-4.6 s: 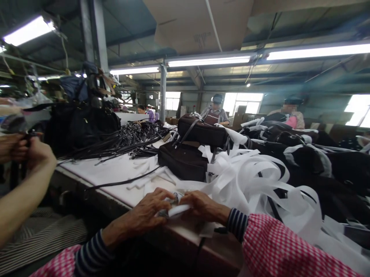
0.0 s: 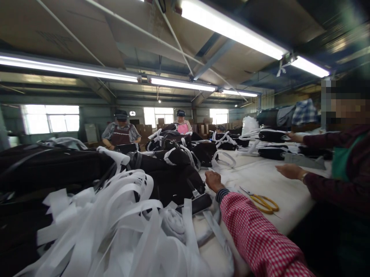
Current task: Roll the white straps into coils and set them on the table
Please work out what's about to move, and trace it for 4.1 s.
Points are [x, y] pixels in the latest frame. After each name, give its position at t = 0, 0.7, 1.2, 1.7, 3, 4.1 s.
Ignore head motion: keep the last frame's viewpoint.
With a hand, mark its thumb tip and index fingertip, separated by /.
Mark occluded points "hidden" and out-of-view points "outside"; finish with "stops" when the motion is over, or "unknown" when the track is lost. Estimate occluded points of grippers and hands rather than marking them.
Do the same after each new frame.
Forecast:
white tie with rounded tab: hidden [170, 178] outside outside hidden outside

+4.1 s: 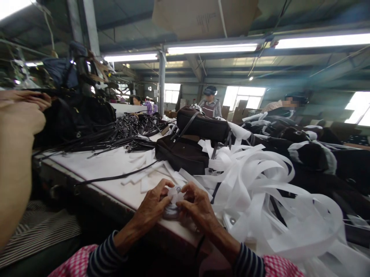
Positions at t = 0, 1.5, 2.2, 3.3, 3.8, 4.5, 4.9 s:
white tie with rounded tab: [176, 198] [176, 197] [178, 199] [182, 206] [182, 210] [182, 216] [183, 207]
left hand: [175, 197]/[177, 193] [179, 193]/[175, 197] [177, 189]/[174, 198] [177, 212]/[182, 212] [185, 213]/[185, 214] [174, 219]/[183, 215] [181, 215]/[182, 208]
right hand: [179, 202]/[180, 197] [179, 200]/[180, 197] [183, 212]/[185, 212] [187, 214]/[185, 222] [186, 212]/[189, 218] [189, 226]/[190, 235] [208, 212]/[212, 218]

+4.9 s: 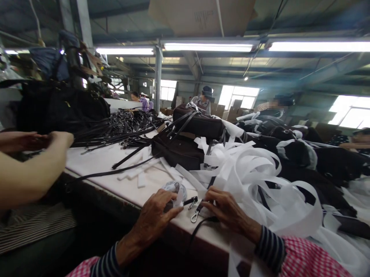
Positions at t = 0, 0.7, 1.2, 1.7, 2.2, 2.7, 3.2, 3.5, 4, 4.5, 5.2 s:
coiled white-wrapped strap: [174, 196] [178, 196] [179, 199] [180, 200] [181, 203] [183, 205] [173, 205] [171, 206] [169, 205] [172, 204] [180, 204]
white tie with rounded tab: [179, 199] [179, 205] [178, 205] [175, 209] [175, 209] [178, 208] [177, 210] stops
short white foam strip: [188, 178] [184, 173] [179, 167] [184, 181] [181, 184] [180, 190] [175, 186] [175, 188] [175, 191] stops
left hand: [177, 207]/[179, 201] [172, 208]/[175, 211] [173, 189]/[181, 190] [172, 194]/[177, 200] [171, 195]/[174, 202] [175, 201]/[179, 203] [171, 215]/[178, 200] [170, 216]/[174, 204] [172, 215]/[167, 200] [169, 217]/[174, 199] [165, 214]/[173, 205]
right hand: [203, 203]/[207, 208] [191, 179]/[190, 173] [184, 178]/[184, 175] [191, 189]/[196, 191] [188, 193]/[189, 194] [179, 187]/[184, 193] [185, 187]/[178, 187] [177, 193]/[180, 196] [183, 200]/[183, 201] [177, 205]/[181, 204] [185, 190]/[187, 193]

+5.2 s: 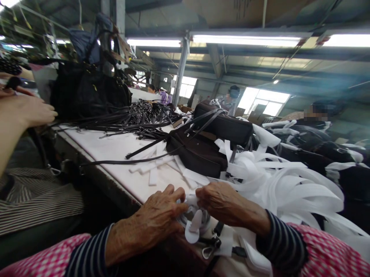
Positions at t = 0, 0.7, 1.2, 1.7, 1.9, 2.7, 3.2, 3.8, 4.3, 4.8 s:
white tie with rounded tab: [194, 229] [193, 230] [194, 229] [196, 221] [195, 220] [191, 220] [193, 221] [192, 224] stops
short white foam strip: [191, 199] [194, 203] [192, 201] [194, 201] [193, 200] [195, 202] [195, 202] [197, 204] [195, 207] [197, 205]
left hand: [177, 227]/[187, 217] [180, 226]/[190, 217] [182, 226]/[189, 223] [191, 226]/[190, 213] [191, 232]/[192, 216] [185, 226]/[193, 210] [188, 225]/[199, 213] [190, 227]/[202, 222] [192, 228]/[203, 223] [194, 228]/[202, 219]
right hand: [203, 201]/[205, 206] [205, 205]/[197, 207] [197, 201]/[198, 202] [200, 202]/[201, 203] [198, 205]/[201, 205] [198, 215]/[196, 204] [195, 213]/[197, 204] [204, 207]/[203, 207] [199, 208]/[199, 209] [195, 208]/[192, 206]

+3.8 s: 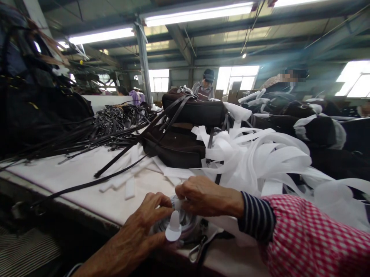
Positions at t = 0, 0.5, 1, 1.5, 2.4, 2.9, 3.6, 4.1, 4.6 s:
white tie with rounded tab: [173, 228] [174, 228] [173, 229] [175, 225] [175, 222] [171, 223] [176, 239] [178, 243] [176, 231]
short white foam strip: [177, 203] [176, 207] [178, 204] [180, 201] [195, 223] [182, 233] [176, 220] [176, 219] [185, 217]
left hand: [171, 232]/[183, 221] [174, 232]/[185, 222] [174, 232]/[184, 218] [170, 232]/[184, 225] [176, 208]/[179, 208] [175, 207]/[178, 209] [178, 227]/[175, 227] [184, 228]/[183, 221] [174, 217]/[181, 216]
right hand: [186, 204]/[185, 204] [181, 207]/[181, 208] [176, 208]/[173, 207] [184, 208]/[186, 203] [182, 210]/[184, 207] [188, 225]/[184, 212] [188, 222]/[191, 214] [189, 223]/[189, 214] [207, 230]/[189, 227]

